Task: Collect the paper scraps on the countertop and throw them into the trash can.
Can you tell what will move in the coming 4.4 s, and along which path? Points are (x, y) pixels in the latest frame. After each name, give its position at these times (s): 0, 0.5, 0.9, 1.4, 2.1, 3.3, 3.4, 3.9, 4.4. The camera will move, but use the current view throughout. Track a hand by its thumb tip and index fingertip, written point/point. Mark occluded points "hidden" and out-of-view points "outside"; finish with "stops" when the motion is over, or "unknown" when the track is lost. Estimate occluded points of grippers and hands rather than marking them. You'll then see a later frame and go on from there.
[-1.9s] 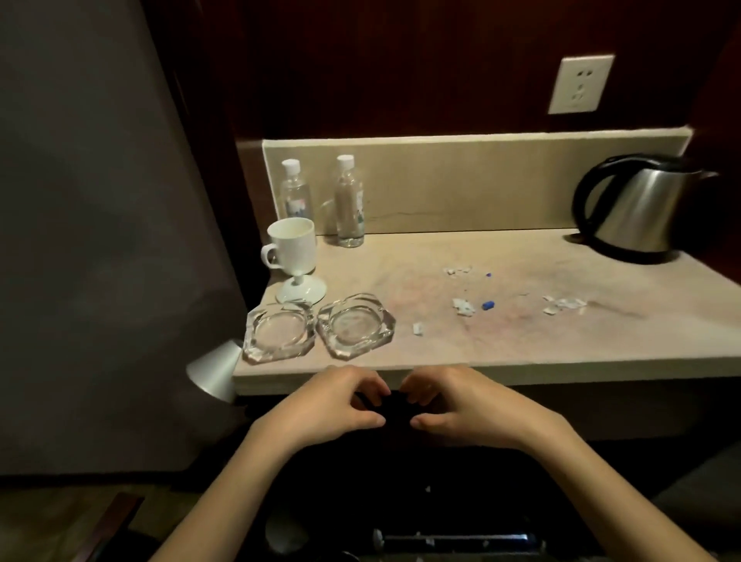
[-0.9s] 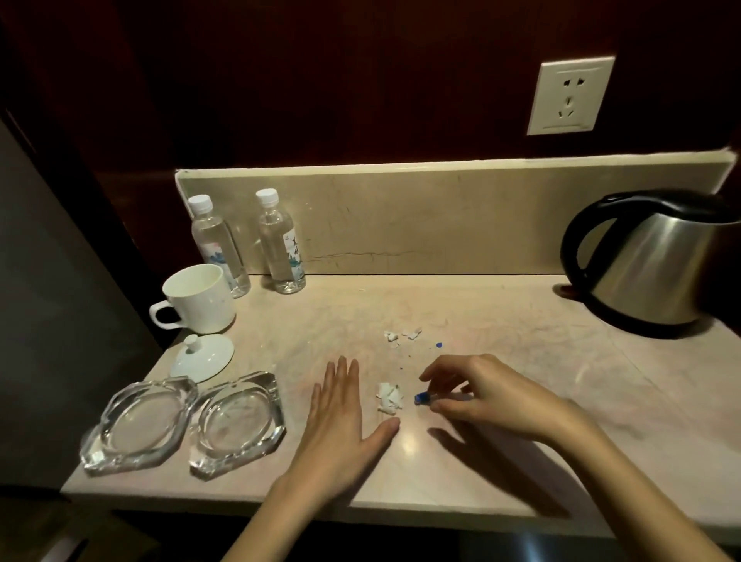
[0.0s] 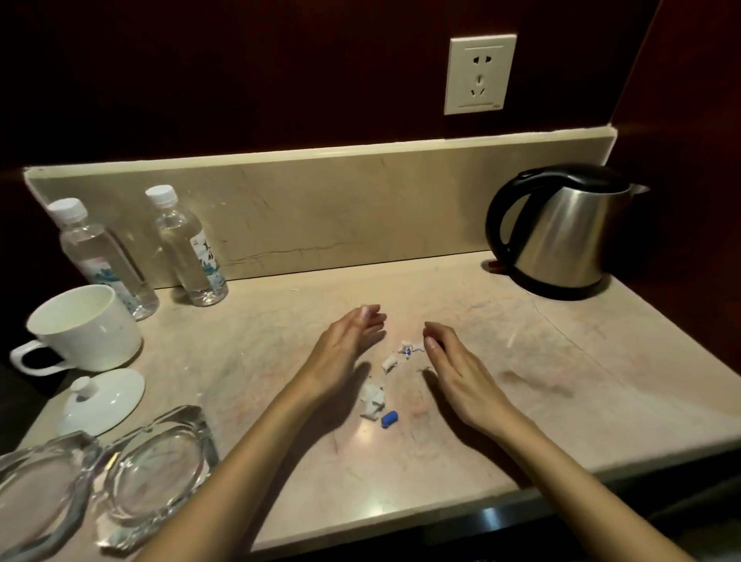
white and blue paper scraps: (384, 385) (365, 404) (380, 418) (365, 394) (361, 379) (300, 442) (286, 469) outside outside
left hand: (371, 310)/(386, 308) (361, 442)/(330, 343) (402, 455)/(392, 362) (371, 422)/(359, 364) (362, 385)/(362, 377) (292, 461)/(299, 453) (272, 491)/(283, 477) outside outside
right hand: (427, 338)/(421, 321) (359, 330)/(336, 339) (412, 435)/(388, 361) (374, 413)/(364, 372) (353, 385)/(360, 381) (289, 456)/(301, 455) (276, 486)/(286, 486) outside outside

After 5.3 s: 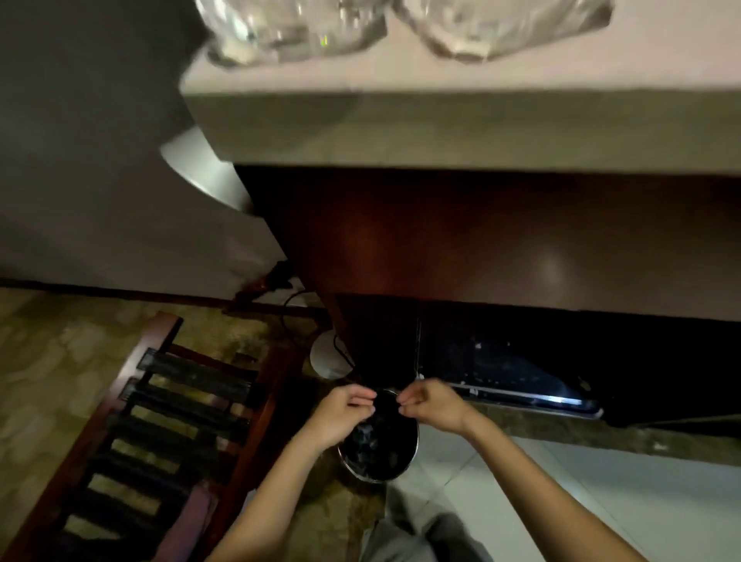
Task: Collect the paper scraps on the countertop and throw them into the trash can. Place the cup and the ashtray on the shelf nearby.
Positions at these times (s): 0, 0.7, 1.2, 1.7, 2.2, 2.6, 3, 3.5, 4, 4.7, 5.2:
white ceramic cup: outside outside outside outside outside outside outside outside outside outside (88, 381)
white cup lid with knob: outside outside outside outside outside outside outside outside (183, 17) (37, 375) (162, 404)
left hand: (370, 409)/(374, 398) (521, 251)/(532, 234) (606, 87)/(586, 86) outside outside outside outside outside outside outside (80, 406)/(81, 431)
right hand: (402, 413)/(399, 406) (561, 243)/(530, 229) outside/(667, 46) outside outside outside outside outside outside (19, 365)/(41, 355) (161, 398)/(163, 396)

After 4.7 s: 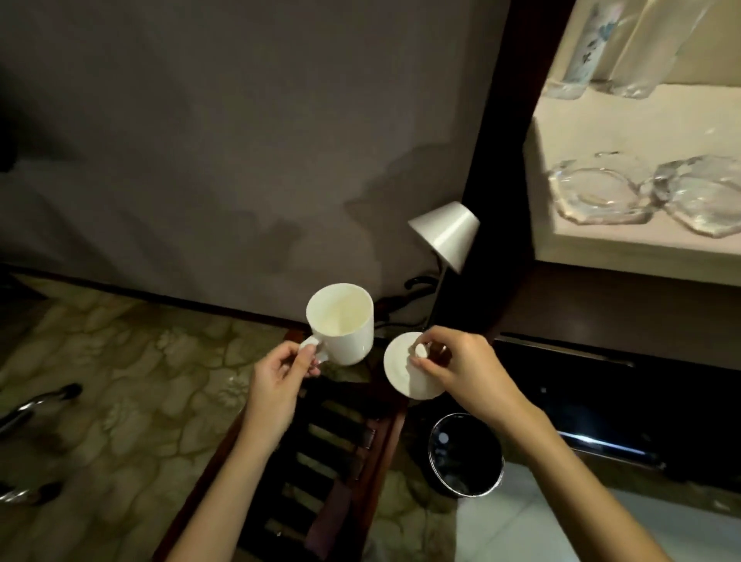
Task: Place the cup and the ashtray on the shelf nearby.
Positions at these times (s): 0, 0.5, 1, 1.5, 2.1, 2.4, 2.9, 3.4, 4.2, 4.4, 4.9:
white ceramic cup: (342, 323) (315, 377) (342, 395) (336, 408) stops
white cup lid with knob: (415, 365) (357, 405) (369, 423) stops
square glass ashtray: (602, 189) (602, 189) (602, 189) (602, 189) (602, 189) (602, 189) (602, 189) (602, 189) (610, 188) (600, 183) (525, 184)
left hand: (315, 345)/(319, 366) (308, 395)/(302, 415) (337, 419)/(335, 430) (333, 427)/(326, 421) (327, 416)/(326, 405) (332, 377)/(335, 369) (347, 321)/(356, 300) (503, 242)/(503, 220) (573, 183)/(566, 183) (571, 168)/(553, 183) (502, 164)/(483, 185)
right hand: (409, 358)/(416, 353) (354, 397)/(353, 396) (372, 419)/(367, 414) (374, 431)/(378, 406) (374, 418)/(381, 399) (371, 382)/(376, 366) (384, 330)/(388, 312) (571, 240)/(560, 220) (698, 179)/(686, 178) (681, 164)/(677, 171) (569, 169)/(576, 197)

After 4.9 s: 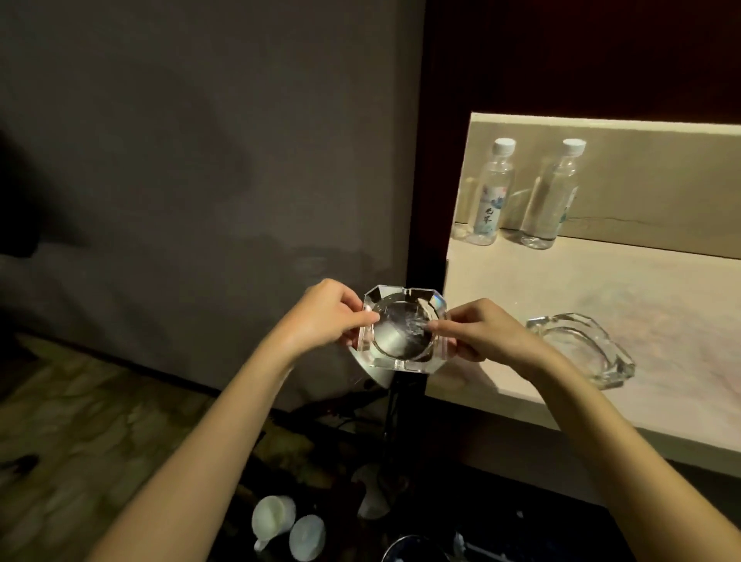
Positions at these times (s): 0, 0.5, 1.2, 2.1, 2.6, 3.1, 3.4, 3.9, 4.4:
square glass ashtray: (402, 329) (267, 376) (216, 477) (238, 488) (229, 480) (229, 480) (229, 480) hidden hidden
left hand: (376, 314)/(363, 329) (240, 368)/(235, 371) (197, 470)/(201, 465) (220, 489)/(220, 483) (216, 466)/(221, 459) (208, 437)/(223, 423) (241, 395)/(260, 381) (391, 344)/(404, 330) (530, 342)/(511, 347)
right hand: (427, 325)/(438, 347) (281, 369)/(293, 392) (229, 477)/(227, 495) (242, 504)/(256, 500) (232, 466)/(242, 470) (224, 435)/(239, 432) (252, 401)/(269, 396) (402, 353)/(415, 352) (552, 332)/(554, 333)

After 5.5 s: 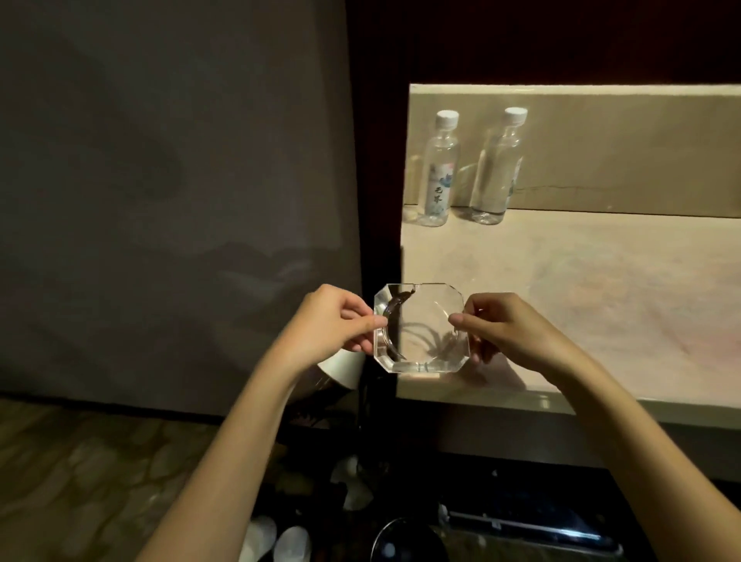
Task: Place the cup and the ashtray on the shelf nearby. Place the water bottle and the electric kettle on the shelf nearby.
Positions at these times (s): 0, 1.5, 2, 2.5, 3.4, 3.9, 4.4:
square glass ashtray: (420, 328) (202, 504) (207, 511) (208, 514) (208, 514) (208, 514) hidden
left hand: (384, 321)/(376, 331) (185, 503)/(181, 510) (193, 510)/(190, 511) (196, 513)/(190, 507) (190, 469)/(202, 451) (272, 397)/(283, 377) (434, 322)/(437, 306)
right hand: (447, 317)/(465, 336) (222, 503)/(226, 512) (226, 517)/(232, 522) (240, 505)/(249, 497) (210, 463)/(222, 449) (319, 408)/(318, 387) (502, 322)/(484, 305)

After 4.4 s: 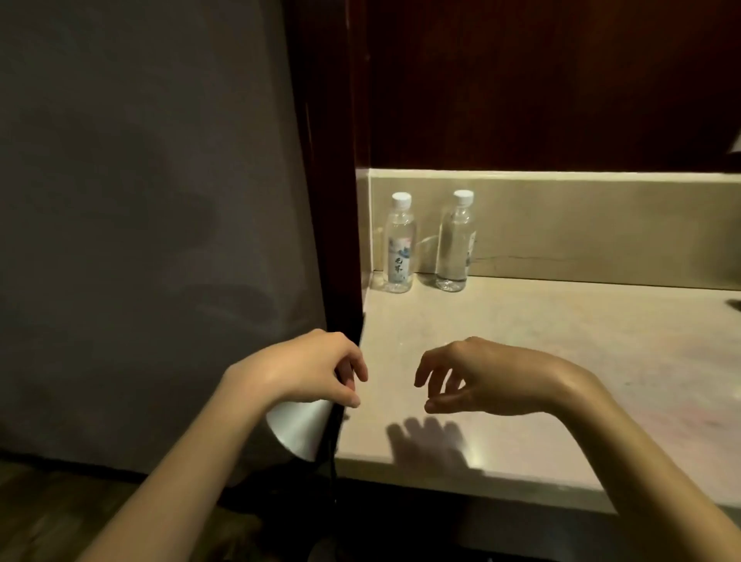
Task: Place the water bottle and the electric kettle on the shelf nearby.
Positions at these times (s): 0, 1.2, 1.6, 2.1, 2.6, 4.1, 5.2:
clear water bottle with white cap: (399, 243) (396, 247) (414, 268) (350, 308) (221, 437) outside outside
clear water bottle with white cap: (456, 242) (454, 244) (466, 262) (409, 308) (262, 444) outside outside
left hand: (360, 401)/(367, 383) (415, 264)/(390, 251) (435, 288)/(413, 268) (367, 324)/(360, 320) (235, 464)/(236, 445) outside outside
right hand: (420, 404)/(411, 384) (437, 268)/(457, 255) (450, 278)/(459, 266) (402, 328)/(404, 314) (257, 472)/(267, 442) outside outside

